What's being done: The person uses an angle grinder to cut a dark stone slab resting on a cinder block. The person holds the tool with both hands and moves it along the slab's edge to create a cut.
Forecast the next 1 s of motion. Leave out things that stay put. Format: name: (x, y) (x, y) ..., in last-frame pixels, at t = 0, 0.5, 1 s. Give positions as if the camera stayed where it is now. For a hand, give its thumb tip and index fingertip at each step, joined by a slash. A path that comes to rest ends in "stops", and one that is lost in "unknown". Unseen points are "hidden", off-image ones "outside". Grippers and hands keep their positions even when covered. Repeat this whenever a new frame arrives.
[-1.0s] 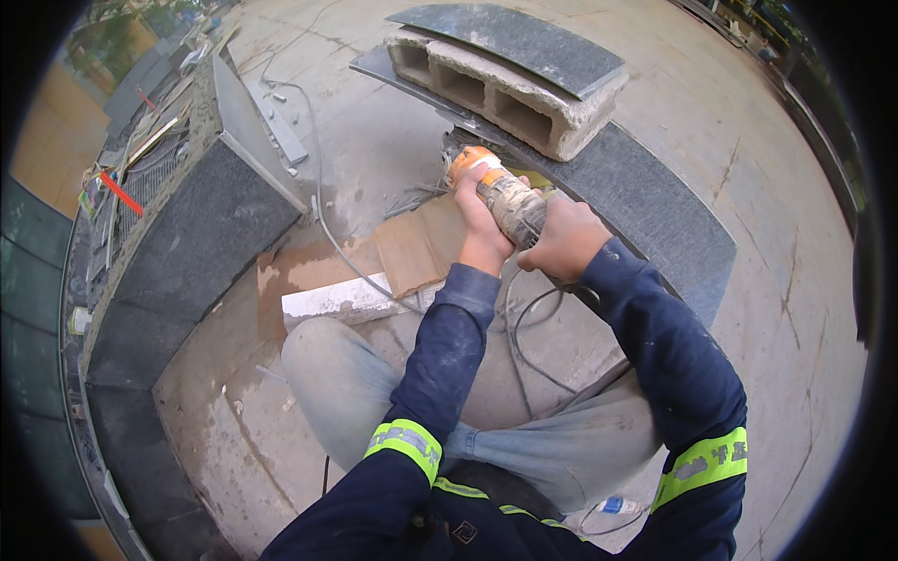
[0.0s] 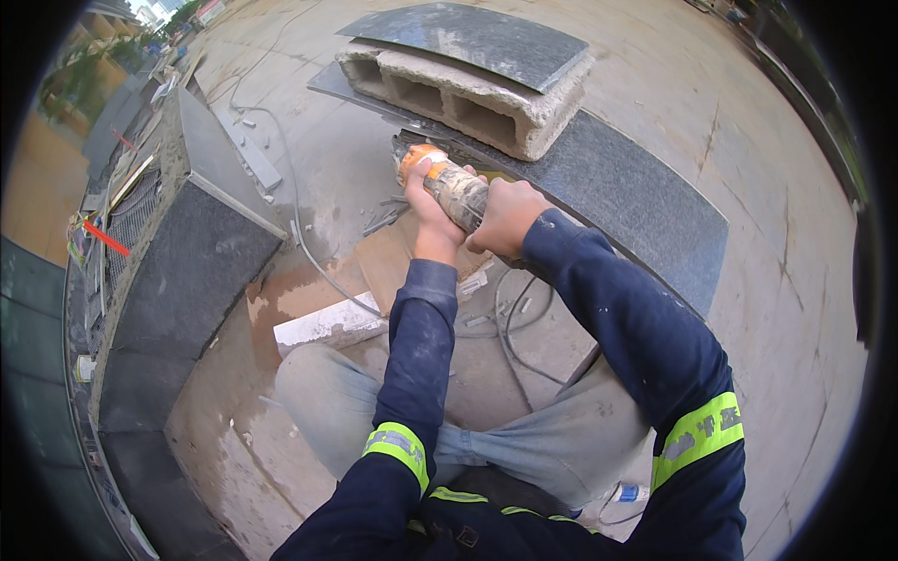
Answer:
left hand: (423, 160)/(449, 160) (427, 163)/(452, 162) (438, 172)/(463, 170)
right hand: (477, 246)/(501, 211) (480, 253)/(505, 213) (494, 265)/(522, 225)

